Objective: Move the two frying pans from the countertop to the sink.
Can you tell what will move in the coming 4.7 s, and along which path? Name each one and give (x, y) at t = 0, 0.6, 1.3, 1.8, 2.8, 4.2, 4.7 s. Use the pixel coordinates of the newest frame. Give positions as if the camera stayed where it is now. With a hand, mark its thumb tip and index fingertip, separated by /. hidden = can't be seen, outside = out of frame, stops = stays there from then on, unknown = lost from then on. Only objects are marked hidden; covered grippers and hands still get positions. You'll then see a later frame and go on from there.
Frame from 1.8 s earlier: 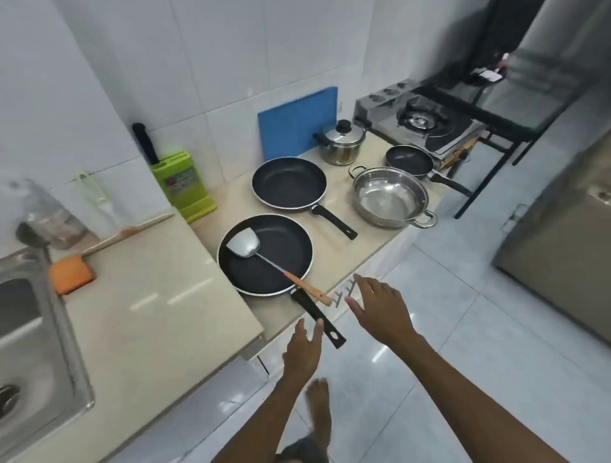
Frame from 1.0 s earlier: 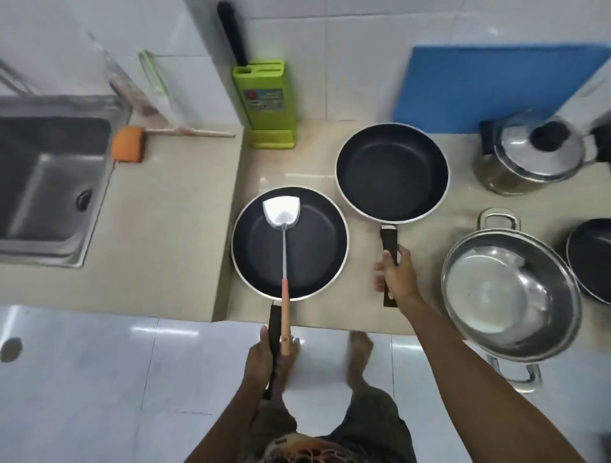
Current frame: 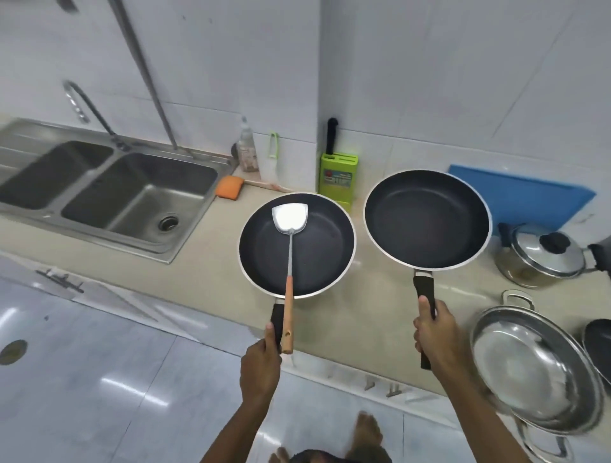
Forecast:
large black frying pan: (297, 245) (21, 280) outside outside outside outside outside
large black frying pan: (427, 220) (179, 215) outside outside outside outside outside
metal spatula with wooden handle: (290, 269) (26, 310) outside outside outside outside outside
left hand: (269, 325)/(281, 360) (28, 373)/(67, 396) outside outside outside outside outside
right hand: (423, 298)/(418, 310) (216, 287)/(210, 291) (10, 213)/(8, 217) outside outside outside outside

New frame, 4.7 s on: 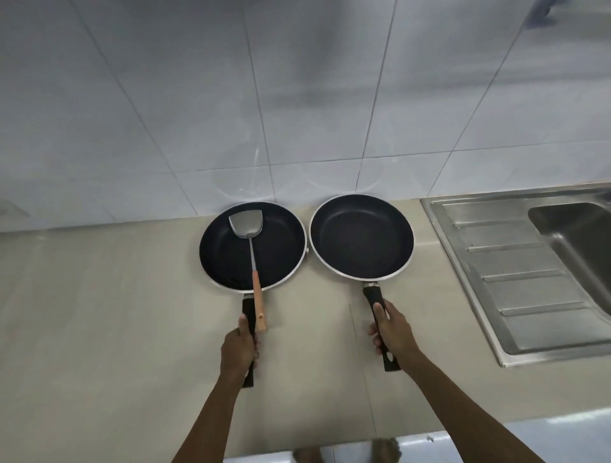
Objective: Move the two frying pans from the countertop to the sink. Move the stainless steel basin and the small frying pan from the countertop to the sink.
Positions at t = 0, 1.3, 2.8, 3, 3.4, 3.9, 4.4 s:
large black frying pan: (361, 237) (390, 236) stops
left hand: (240, 316)/(258, 346) outside outside outside outside outside outside
right hand: (376, 305)/(372, 307) outside outside outside outside outside outside

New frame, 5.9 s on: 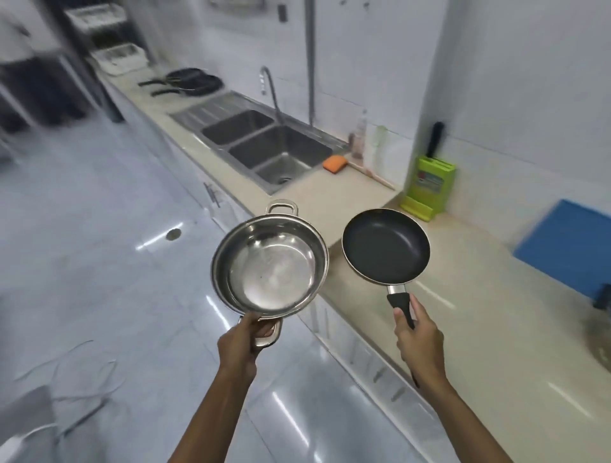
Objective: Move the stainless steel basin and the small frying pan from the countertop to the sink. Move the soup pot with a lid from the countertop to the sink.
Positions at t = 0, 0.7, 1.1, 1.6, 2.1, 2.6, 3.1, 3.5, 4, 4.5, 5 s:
two-handled stainless steel basin: (270, 266) (180, 204) (167, 173) (160, 138) (174, 113) (199, 111) (209, 112) stops
small black frying pan: (386, 246) (261, 171) (242, 143) (221, 116) (222, 99) (232, 97) (230, 96) (231, 95) (230, 95) stops
left hand: (263, 316)/(264, 317) (180, 222)/(182, 225) (167, 182)/(168, 185) (146, 135)/(148, 142) (152, 102)/(155, 110) (169, 98)/(172, 102) (175, 97)/(177, 100) (178, 98)/(180, 102) (175, 93)/(175, 97) (168, 91)/(171, 99) (186, 106)/(193, 107)
right hand: (397, 311)/(405, 294) (271, 192)/(271, 186) (245, 156)/(249, 153) (213, 124)/(215, 119) (209, 106)/(208, 103) (215, 100)/(222, 102) (214, 101)/(220, 101) (218, 99)/(224, 101) (216, 101)/(223, 104) (214, 104)/(220, 107) (199, 110)/(209, 109)

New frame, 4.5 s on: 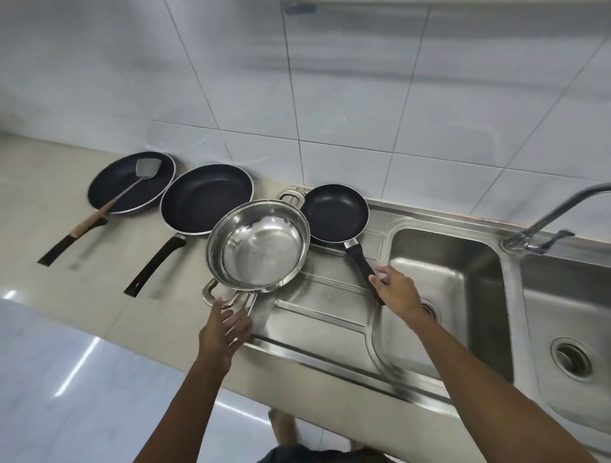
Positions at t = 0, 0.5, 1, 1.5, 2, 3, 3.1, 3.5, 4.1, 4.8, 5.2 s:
left hand: (227, 299)/(239, 310) (396, 362)/(369, 331) outside outside unknown
right hand: (372, 276)/(376, 272) (435, 353)/(437, 325) outside outside unknown

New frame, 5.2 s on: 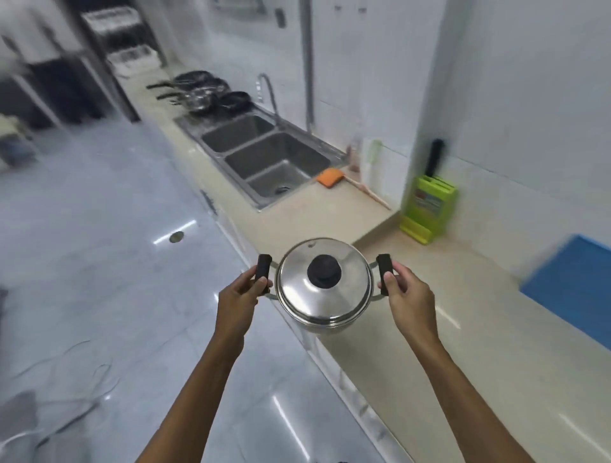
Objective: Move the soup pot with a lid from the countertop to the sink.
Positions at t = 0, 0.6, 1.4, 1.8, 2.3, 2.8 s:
steel soup pot with lid: (324, 284) (171, 238) (157, 148) (167, 129) (191, 115) (199, 114)
left hand: (264, 280)/(265, 266) (102, 228)/(101, 221) (114, 137)/(118, 136) (132, 114)/(136, 113) (163, 100)/(168, 98) (172, 98)/(177, 98)
right hand: (387, 275)/(385, 262) (204, 204)/(203, 198) (170, 125)/(174, 121) (177, 111)/(181, 107) (197, 104)/(202, 99) (203, 103)/(209, 100)

